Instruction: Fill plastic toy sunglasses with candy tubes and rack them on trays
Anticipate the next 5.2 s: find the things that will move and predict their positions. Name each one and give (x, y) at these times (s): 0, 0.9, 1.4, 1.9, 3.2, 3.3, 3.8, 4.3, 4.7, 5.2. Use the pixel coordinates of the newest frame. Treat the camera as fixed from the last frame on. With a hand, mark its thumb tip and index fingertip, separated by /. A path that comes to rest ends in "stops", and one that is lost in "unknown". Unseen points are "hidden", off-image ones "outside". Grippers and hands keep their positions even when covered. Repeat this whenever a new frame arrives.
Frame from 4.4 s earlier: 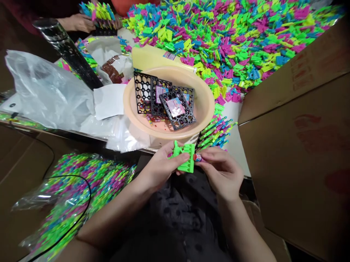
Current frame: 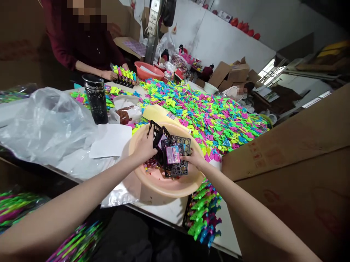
stack of black perforated trays: (170, 152) (127, 140) (159, 137) (162, 137) (163, 144) stops
pink plastic toy: hidden hidden hidden (213, 154) (196, 212) (194, 212) (197, 219) (199, 224) (195, 230) (200, 238)
candy tube with red cap: hidden hidden (203, 138) hidden (226, 220) (221, 220) (212, 222) (211, 226) (209, 235) (222, 238)
left hand: (154, 150)/(154, 127) (123, 153)/(106, 133) (153, 144)/(155, 124) (154, 136)/(164, 125) (202, 213)/(194, 206) (200, 215)/(192, 206) (206, 219)/(197, 207) (208, 224)/(200, 216) (210, 234)/(199, 218) (211, 244)/(200, 230)
right hand: (179, 157)/(182, 149) (164, 154)/(165, 153) (200, 140)/(198, 141) (205, 159)/(208, 159) (230, 216)/(220, 215) (224, 221)/(216, 213) (210, 223)/(209, 216) (211, 232)/(216, 228) (208, 241)/(213, 239) (221, 245)/(209, 229)

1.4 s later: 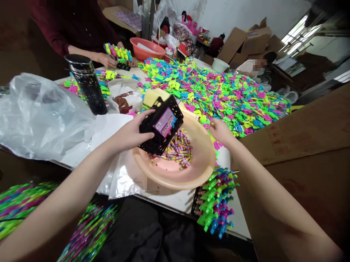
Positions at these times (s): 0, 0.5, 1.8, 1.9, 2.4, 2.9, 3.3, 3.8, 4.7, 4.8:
stack of black perforated trays: (161, 126) (165, 126) (167, 134) stops
pink plastic toy: hidden (223, 141) (208, 211) (206, 211) (210, 219) (211, 225) (207, 232) (213, 241) (207, 240) (206, 238)
candy tube with red cap: (212, 124) hidden (244, 220) (238, 221) (227, 222) (226, 228) (223, 236) (239, 242) (243, 251) (241, 248)
left hand: (155, 135)/(156, 111) (157, 125)/(167, 112) (215, 213)/(205, 203) (213, 215)/(203, 204) (220, 221)/(208, 205) (223, 227)/(213, 215) (226, 240)/(211, 217) (226, 249)/(213, 231) (227, 256)/(207, 241) (226, 254)/(206, 239)
right hand: (209, 127)/(207, 128) (214, 146)/(217, 147) (250, 218)/(236, 213) (242, 224)/(231, 212) (225, 223)/(222, 215) (226, 234)/(232, 229) (222, 242)/(229, 241) (239, 252)/(223, 228) (224, 251)/(229, 243) (223, 251)/(227, 242)

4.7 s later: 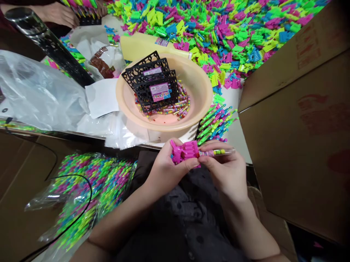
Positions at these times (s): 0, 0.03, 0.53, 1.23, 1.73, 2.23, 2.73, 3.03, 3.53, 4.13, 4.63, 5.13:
pink plastic toy: (184, 152) (184, 151) (219, 155) (230, 131) (227, 128) hidden hidden hidden hidden hidden hidden hidden
candy tube with red cap: (215, 153) (214, 151) (239, 147) (221, 136) hidden hidden hidden hidden hidden hidden hidden hidden
green plastic toy: (219, 100) (219, 100) (219, 100) (219, 100) (219, 100) (219, 100) (219, 100) (217, 97) (241, 102) (198, 145) (190, 144) (190, 146)
candy tube with red cap: hidden hidden hidden hidden hidden hidden (277, 88) (274, 90) (269, 94) (242, 152) (214, 154) (210, 155)
left hand: (201, 158)/(185, 153) (200, 158)/(185, 152) (189, 143)/(208, 142) (187, 118)/(191, 118) (192, 116)/(191, 120) (206, 110)/(202, 110) (182, 133)/(182, 127) (170, 131)/(172, 130) (188, 129)/(186, 112) (211, 152)/(195, 136) (200, 147)/(185, 136) (202, 147)/(193, 139)
right hand: (198, 156)/(204, 151) (197, 156)/(202, 151) (236, 147)/(235, 143) (222, 134)/(218, 132) (224, 136)/(218, 132) (269, 140)/(266, 126) (265, 86)/(265, 80) (220, 101)/(220, 96) (253, 95)/(246, 92) (251, 150)/(230, 147) (211, 152)/(208, 150) (204, 158)/(199, 151)

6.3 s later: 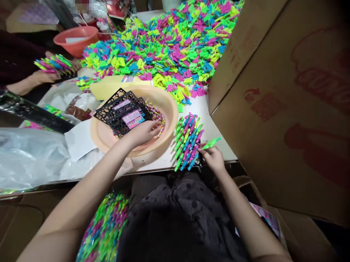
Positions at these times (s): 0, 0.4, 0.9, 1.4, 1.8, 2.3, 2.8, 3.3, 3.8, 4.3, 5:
green plastic toy: (211, 143) (203, 144) (201, 147) hidden hidden hidden hidden hidden hidden hidden hidden
pink plastic toy: hidden hidden hidden hidden (200, 102) (148, 131) (146, 146) (152, 151) (157, 155) (140, 162) (142, 163)
candy tube with red cap: hidden hidden hidden hidden (152, 118) (155, 131) (172, 136) (175, 158) (172, 159) (149, 178) (148, 172)
left hand: (160, 131)/(163, 128) (163, 136)/(165, 131) (162, 133)/(161, 134) (162, 130)/(158, 131) (153, 114)/(148, 101) (134, 132)/(138, 118) (135, 138)/(141, 139) (150, 155)/(145, 146) (156, 159)/(154, 152) (132, 152)/(138, 143) (136, 152)/(140, 156)
right hand: (200, 148)/(198, 148) (197, 149)/(194, 150) (197, 150)/(193, 150) (196, 113)/(197, 112) (205, 92)/(202, 93) (151, 137)/(149, 132) (165, 133)/(167, 129) (170, 162)/(173, 155) (166, 163)/(165, 157) (147, 182)/(140, 173) (146, 175)/(144, 169)

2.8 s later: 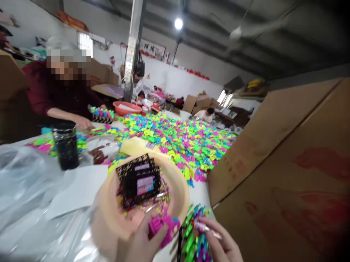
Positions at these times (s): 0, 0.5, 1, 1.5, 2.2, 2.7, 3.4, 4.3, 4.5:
pink plastic toy: (164, 227) (170, 239) (175, 247) (153, 254) (156, 256) (150, 253) outside (208, 257) (210, 258)
candy tube with red cap: (208, 230) outside outside outside outside outside outside hidden hidden
left hand: (169, 217)/(164, 216) (180, 247)/(170, 230) (186, 257)/(179, 243) (160, 234)/(164, 222) (165, 236)/(167, 244) (163, 240)/(169, 249) (165, 242)/(174, 229) (163, 218)/(166, 210) (162, 219)/(163, 212)
right hand: (205, 225)/(199, 218) outside/(197, 256) outside/(186, 257) outside outside outside outside/(171, 252) outside outside

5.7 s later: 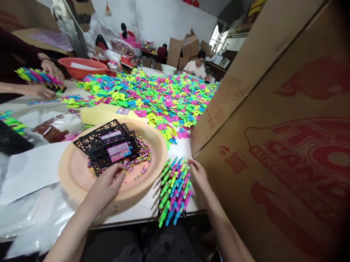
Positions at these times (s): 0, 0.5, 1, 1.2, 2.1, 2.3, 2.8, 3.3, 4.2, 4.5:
green plastic toy: hidden hidden (171, 156) (139, 179) (135, 228) (142, 234) (144, 242) (135, 257) (129, 251) (125, 253)
candy tube with red cap: (125, 168) (118, 171) (136, 175) (146, 188) (159, 218) (159, 222) (159, 235) (151, 248) (152, 252) (143, 249)
left hand: (127, 172)/(126, 174) (122, 171)/(125, 169) (134, 179)/(140, 177) (148, 194)/(152, 186) (135, 234)/(131, 234) (137, 248)/(138, 243) (138, 250)/(141, 254) (131, 257)/(144, 252) (123, 257)/(133, 253) (119, 261)/(131, 260)
right hand: (191, 165)/(188, 161) (169, 152)/(169, 147) (173, 165)/(175, 149) (146, 200)/(141, 182) (161, 221)/(154, 220) (160, 225)/(150, 223) (152, 245)/(143, 233) (146, 256)/(132, 250) (138, 261)/(138, 243) (144, 241)/(136, 261)

